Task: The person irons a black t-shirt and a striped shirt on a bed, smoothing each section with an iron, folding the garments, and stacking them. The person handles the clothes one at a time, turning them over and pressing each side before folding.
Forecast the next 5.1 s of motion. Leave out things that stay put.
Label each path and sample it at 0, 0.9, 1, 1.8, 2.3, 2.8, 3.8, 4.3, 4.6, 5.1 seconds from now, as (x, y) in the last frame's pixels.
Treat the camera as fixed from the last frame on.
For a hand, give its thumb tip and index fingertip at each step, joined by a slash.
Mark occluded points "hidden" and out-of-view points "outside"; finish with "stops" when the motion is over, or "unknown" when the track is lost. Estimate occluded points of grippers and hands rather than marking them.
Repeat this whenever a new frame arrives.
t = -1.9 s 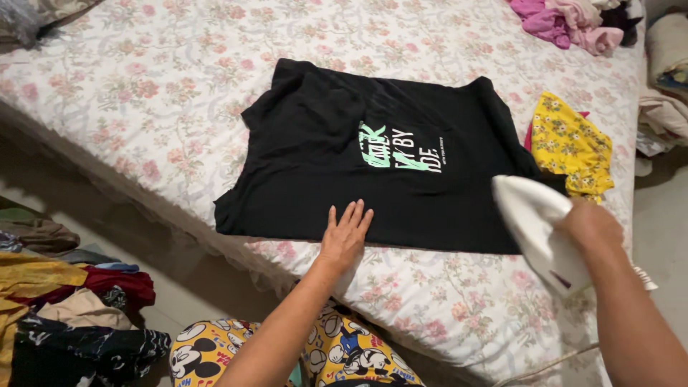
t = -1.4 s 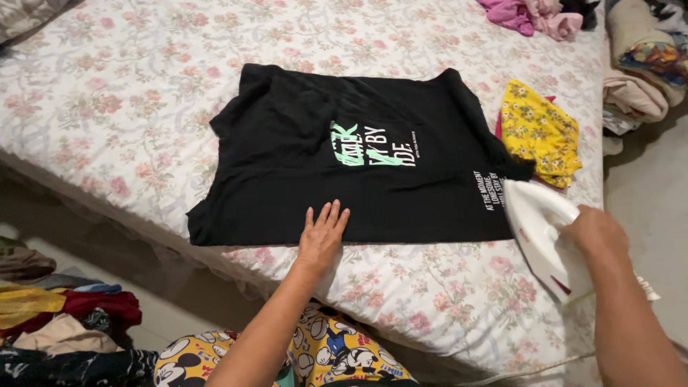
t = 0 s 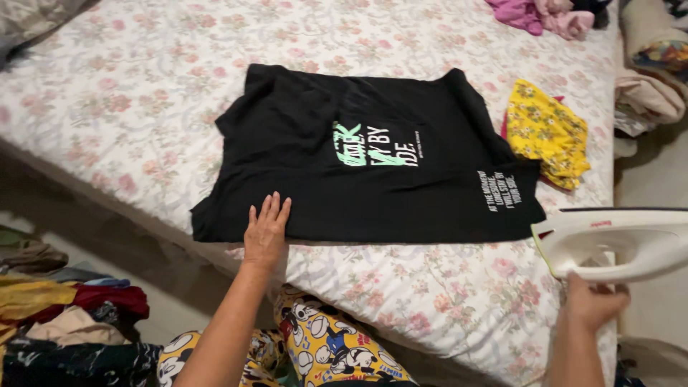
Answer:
black printed t-shirt: (355, 161) (358, 176) (354, 181) (351, 192) (351, 198) (358, 197) (366, 195) stops
white clothes iron: (615, 243) (586, 231) stops
left hand: (277, 227)/(287, 198) (211, 216)/(226, 192) (202, 217)/(217, 192) (262, 214)/(264, 204) (371, 236)/(373, 206) (354, 227)/(357, 198) (207, 171)/(245, 171) (233, 200)/(222, 190) (251, 151)/(237, 162) (276, 170)/(255, 152)
right hand: (573, 268)/(613, 272) (498, 272)/(502, 266) (494, 288)/(497, 284) (513, 270)/(514, 250) (492, 199)/(497, 187) (372, 139)/(375, 138) (293, 186)/(259, 175) (315, 232)/(285, 223) (271, 213)/(262, 190) (356, 148)/(353, 142)

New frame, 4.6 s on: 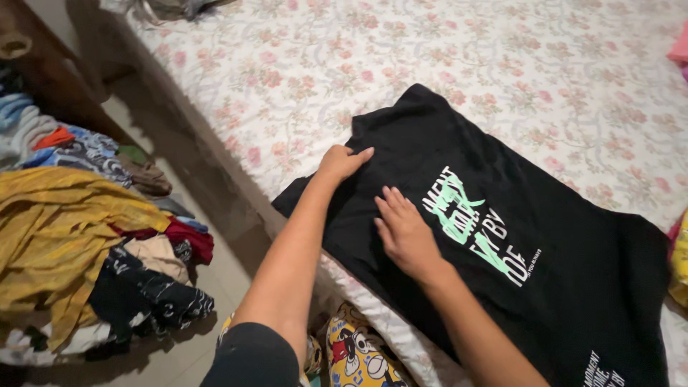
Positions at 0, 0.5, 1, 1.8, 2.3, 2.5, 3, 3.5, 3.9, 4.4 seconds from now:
black printed t-shirt: (473, 242) (472, 241) (465, 248) (474, 262) (471, 275) (471, 278) (456, 269) (466, 277) (450, 280) (462, 281)
left hand: (367, 156)/(350, 161) (389, 185)/(376, 161) (398, 181)/(373, 153) (433, 200)/(442, 194) (438, 232)/(446, 228) (444, 253)/(436, 237) (469, 204)/(471, 200) (383, 159)/(366, 133) (367, 144)/(363, 139) (343, 145)/(340, 147)
right hand: (376, 228)/(375, 203) (475, 189)/(472, 180) (535, 187)/(544, 182) (605, 270)/(602, 253) (636, 380)/(628, 357) outside/(606, 358) (644, 315)/(640, 314) (497, 231)/(498, 222) (446, 171)/(444, 168) (479, 222)/(471, 209)

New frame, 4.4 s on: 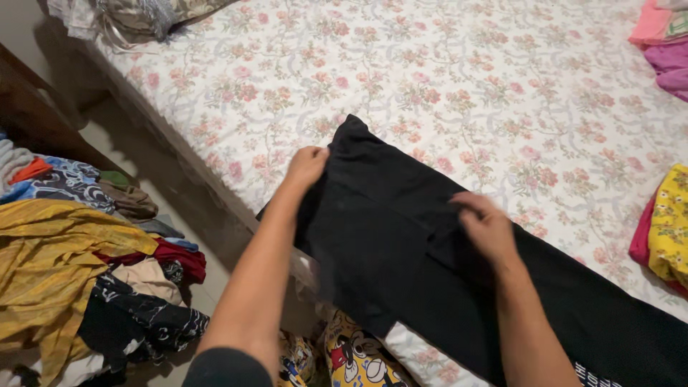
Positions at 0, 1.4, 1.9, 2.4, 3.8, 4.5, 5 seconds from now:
black printed t-shirt: (451, 279) (452, 265) (458, 271) (458, 271) (444, 275) (439, 260) (449, 257)
left hand: (325, 150)/(322, 152) (437, 203)/(421, 186) (421, 199)/(410, 170) (303, 250)/(285, 235) (341, 159)/(332, 161) (355, 160)/(344, 161) (401, 202)/(391, 177)
right hand: (465, 218)/(456, 205) (602, 282)/(613, 282) (569, 295)/(594, 288) (404, 289)/(383, 261) (443, 183)/(444, 169) (427, 184)/(430, 185) (432, 195)/(441, 185)

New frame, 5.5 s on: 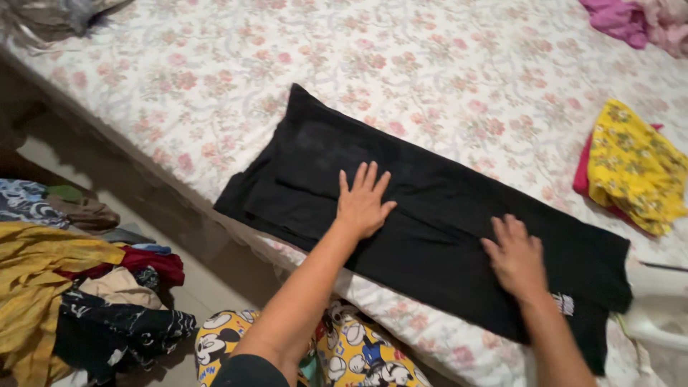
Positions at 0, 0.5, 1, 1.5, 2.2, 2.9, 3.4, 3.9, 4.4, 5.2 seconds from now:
white clothes iron: (660, 310) (660, 310) (660, 310) outside (505, 202) (614, 249) (493, 231) (458, 227) (448, 254) (583, 321)
left hand: (396, 201)/(387, 170) (412, 216)/(412, 187) (413, 219)/(414, 191) (444, 245)/(448, 215) (444, 246)/(440, 207) (443, 244)/(439, 206) (405, 217)/(385, 181) (371, 213)/(362, 179) (370, 211)/(364, 179) (367, 212)/(359, 179)
right hand: (483, 243)/(495, 218) (567, 289)/(563, 249) (663, 352)/outside (681, 306)/outside (514, 187)/(524, 177) (615, 239)/(638, 228) (509, 218)/(517, 201) (477, 206)/(485, 192) (471, 239)/(480, 225) (599, 309)/(627, 292)

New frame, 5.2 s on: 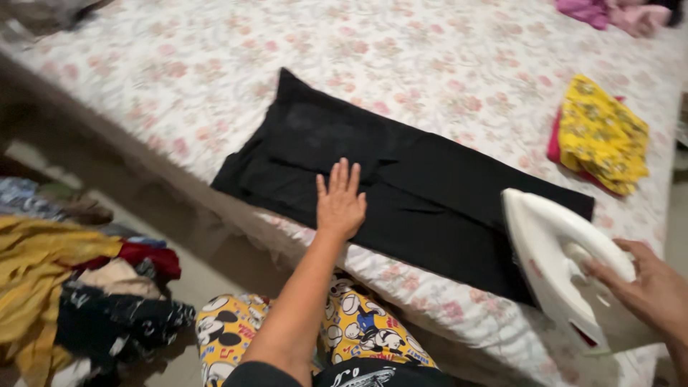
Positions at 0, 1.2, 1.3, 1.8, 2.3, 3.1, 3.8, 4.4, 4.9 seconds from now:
white clothes iron: (570, 269) (290, 112) (289, 115) (313, 110) (335, 152) (263, 173) (259, 194) (421, 226) (417, 149)
left hand: (363, 195)/(354, 163) (318, 185)/(291, 157) (317, 185)/(290, 157) (317, 185)/(287, 156) (301, 176)/(266, 150) (270, 212)/(238, 182) (224, 202)/(188, 183) (346, 183)/(339, 161) (366, 199)/(357, 168)
right hand: (585, 267)/(610, 251) (280, 91)/(288, 72) (279, 92)/(287, 74) (303, 88)/(317, 78) (325, 130)/(335, 112) (246, 158)/(258, 141) (244, 180)/(251, 159) (413, 212)/(420, 180) (419, 129)/(431, 121)

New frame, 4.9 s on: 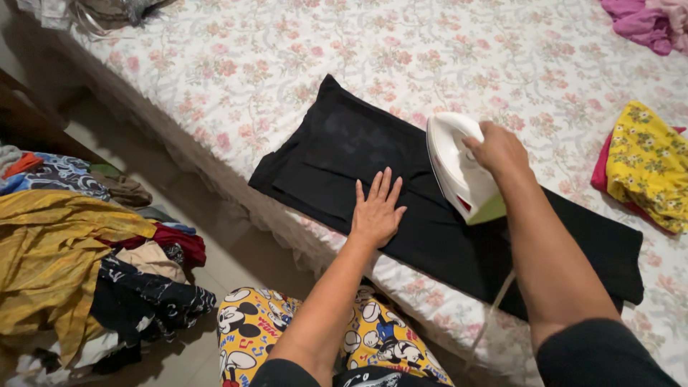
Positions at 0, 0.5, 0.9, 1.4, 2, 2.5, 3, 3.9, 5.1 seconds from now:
black printed t-shirt: (432, 202) (432, 202) (432, 202) (432, 202) (432, 202) (432, 202) (432, 202) (432, 202) (401, 164)
white clothes iron: (462, 163) (465, 182) (512, 199) (634, 280) (491, 239) (501, 275) (563, 306) (638, 265) outside
left hand: (404, 208)/(398, 177) (405, 205)/(400, 174) (406, 205)/(401, 174) (406, 205)/(402, 174) (401, 204)/(400, 175) (400, 203)/(400, 175) (397, 203)/(398, 175) (520, 326)/(550, 289) (368, 176)/(388, 167)
right hand: (467, 143)/(479, 136) (467, 164)/(481, 150) (519, 178)/(536, 168) (645, 262)/(662, 254) (488, 233)/(492, 204) (498, 272)/(499, 242) (567, 304)/(573, 276) (653, 250)/(673, 239) outside

